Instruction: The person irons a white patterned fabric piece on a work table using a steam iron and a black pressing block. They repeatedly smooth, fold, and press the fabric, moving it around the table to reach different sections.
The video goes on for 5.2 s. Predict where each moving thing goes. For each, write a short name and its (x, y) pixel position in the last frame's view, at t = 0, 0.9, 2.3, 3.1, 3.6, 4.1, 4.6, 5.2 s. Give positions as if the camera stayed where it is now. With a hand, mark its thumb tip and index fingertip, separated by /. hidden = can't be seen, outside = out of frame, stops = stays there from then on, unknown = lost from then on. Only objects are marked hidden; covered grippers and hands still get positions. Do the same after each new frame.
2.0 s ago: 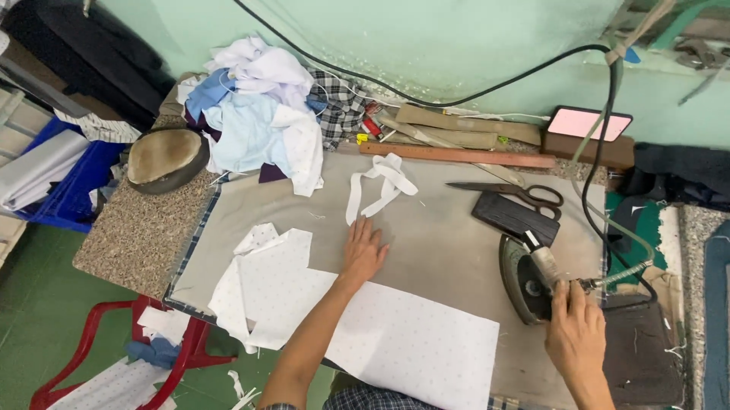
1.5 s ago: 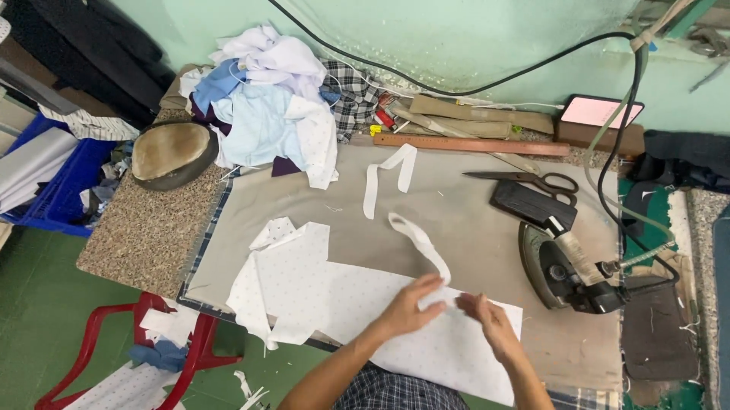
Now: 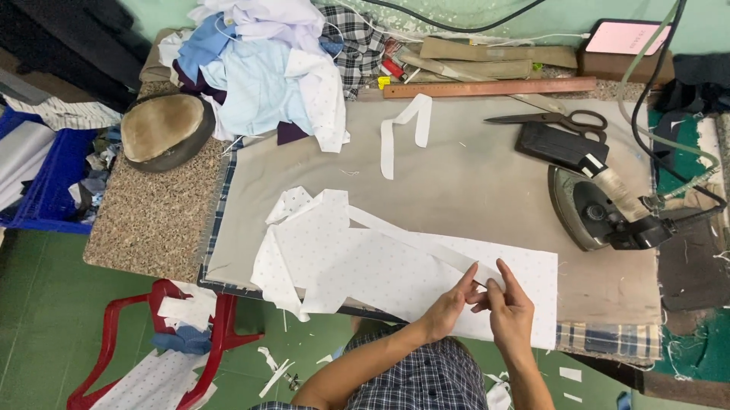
white fabric strip: (424, 245) (459, 287) (488, 255) (436, 203) (431, 193) (447, 206) (439, 203) (446, 203)
left hand: (461, 293)/(474, 263) (408, 265)/(402, 220) (475, 266)/(465, 245) (429, 185)/(429, 179) (445, 221)/(440, 215) (430, 209)/(435, 216) (439, 220)/(437, 223) (443, 226)/(446, 205)
right hand: (491, 283)/(502, 259) (513, 291)/(515, 285) (504, 262)/(475, 216) (502, 190)/(495, 190) (459, 188)/(449, 178) (462, 204)/(454, 208) (462, 209)/(454, 202) (445, 207)/(443, 199)

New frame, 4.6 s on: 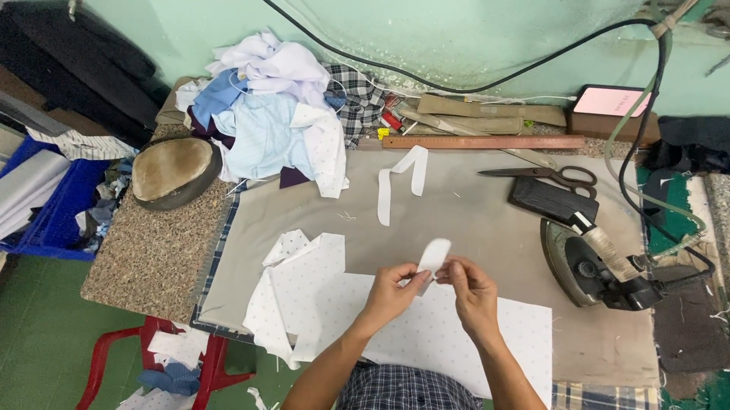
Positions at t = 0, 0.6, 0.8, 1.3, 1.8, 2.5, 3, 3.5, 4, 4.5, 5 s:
steam iron: (590, 265) (590, 265) (590, 265) (590, 265) (590, 265) (590, 265) (590, 265) (590, 265) (590, 265) (591, 255) (599, 280)
white fabric strip: (431, 260) (437, 260) (471, 266) (480, 270) (450, 279) (433, 299) (425, 314) (438, 303) stops
left hand: (432, 276)/(429, 278) (435, 283)/(438, 261) (420, 300)/(423, 296) (384, 284)/(388, 284) (340, 237)/(345, 242) (356, 283)/(355, 274) (381, 317)/(372, 291) (380, 323)/(373, 292) (392, 322)/(380, 292) (411, 331)/(397, 301) (527, 353)/(504, 314)
right hand: (455, 265)/(447, 257) (438, 261)/(437, 252) (520, 237)/(516, 235) (564, 257)/(558, 256) (554, 323)/(551, 319) (521, 318)/(524, 317) (434, 324)/(437, 303) (569, 363)/(615, 365) (445, 327)/(441, 301) (586, 248)/(608, 218) (598, 268)/(614, 252)

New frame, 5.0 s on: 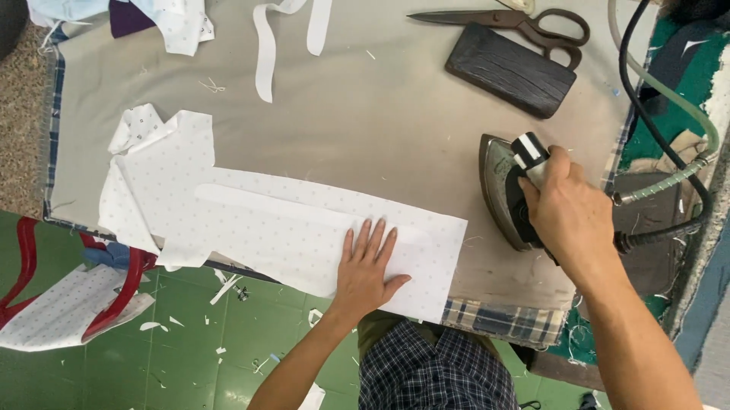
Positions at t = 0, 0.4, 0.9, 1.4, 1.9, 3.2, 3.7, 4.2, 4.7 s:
steam iron: (527, 194) (524, 200) (539, 206) stops
left hand: (412, 275)/(396, 229) (417, 275)/(402, 230) (284, 236)/(267, 199) (269, 233)/(250, 194) (270, 232)/(253, 196) (263, 229)/(244, 194) (267, 236)/(250, 195) (259, 233)/(242, 197) (257, 257)/(232, 218)
right hand: (523, 180)/(554, 159) (518, 194)/(535, 171) (402, 270)/(420, 233) (399, 271)/(424, 232) (357, 204)/(373, 171) (398, 264)/(421, 233) (390, 266)/(419, 228) (398, 263)/(423, 229) (487, 258)/(518, 239)

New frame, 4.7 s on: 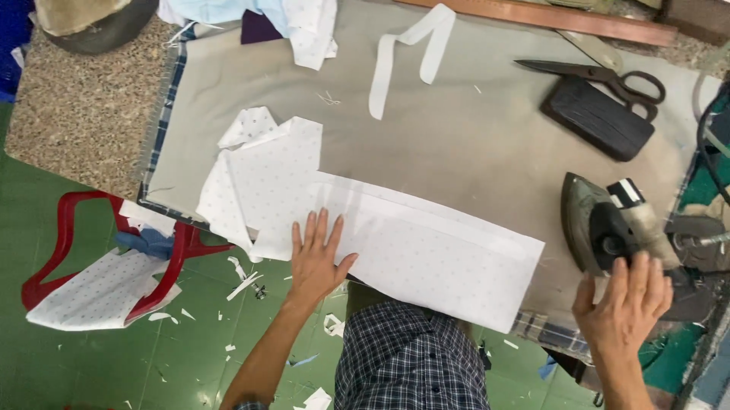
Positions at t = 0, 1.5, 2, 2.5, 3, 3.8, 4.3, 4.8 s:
steam iron: (616, 231) (601, 280) (610, 278) (503, 248) stops
left hand: (358, 255)/(340, 217) (529, 290)/(520, 252) (483, 279)/(465, 240) (401, 235)/(382, 204) (383, 238)/(358, 214) (392, 251)/(366, 228) (392, 234)/(379, 200) (395, 234)/(379, 198)
right hand: (581, 275)/(615, 260) (614, 280)/(634, 254) (622, 279)/(630, 256) (496, 265)/(504, 235) (495, 262)/(508, 237) (528, 283)/(531, 238) (501, 255)/(508, 227) (495, 258)/(511, 227)

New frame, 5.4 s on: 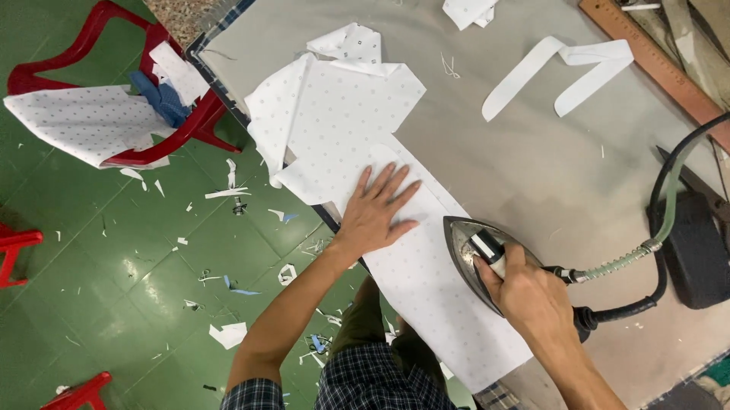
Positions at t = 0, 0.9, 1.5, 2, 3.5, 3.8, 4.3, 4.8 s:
steam iron: (493, 264) (493, 263) (468, 236) (475, 242) (475, 242) (475, 242) (466, 237) (458, 225)
black pressing block: (692, 249) (692, 249) (692, 249) (693, 238) (530, 330) (521, 328) stops
left hand: (417, 219)/(418, 178) (403, 208)/(404, 168) (402, 207)/(404, 167) (400, 209)/(397, 164) (399, 205)/(396, 164) (324, 164)/(307, 147) (373, 190)/(377, 149) (373, 187)/(376, 147)
right hand: (481, 265)/(512, 264) (482, 267)/(510, 249) (452, 233)/(481, 223) (707, 266)/outside (486, 320)/(525, 295) (512, 302)/(515, 270) (456, 240)/(469, 206) (442, 223)/(474, 207)

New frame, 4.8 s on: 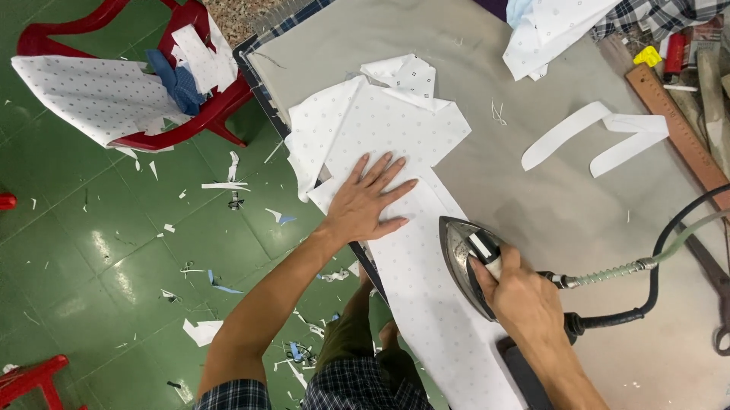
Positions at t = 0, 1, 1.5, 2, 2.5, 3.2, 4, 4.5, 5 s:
steam iron: (482, 266) (467, 244) (468, 247) (467, 247) (469, 258) (537, 371) (506, 318) stops
black pressing block: (530, 378) (530, 378) (530, 378) (530, 378) (517, 371) outside outside (552, 396) hidden
left hand: (408, 220)/(416, 181) (386, 171)/(375, 131) (400, 214)/(413, 177) (403, 216)/(415, 177) outside/(542, 401) outside outside outside (423, 322)/(422, 310)
right hand: (475, 267)/(507, 255) (457, 247)/(490, 228) (456, 249)/(489, 230) (455, 246)/(486, 232) (464, 246)/(492, 245) (539, 381)/(568, 374) (502, 321)/(532, 315) (507, 323)/(533, 305) (532, 368)/(556, 337)

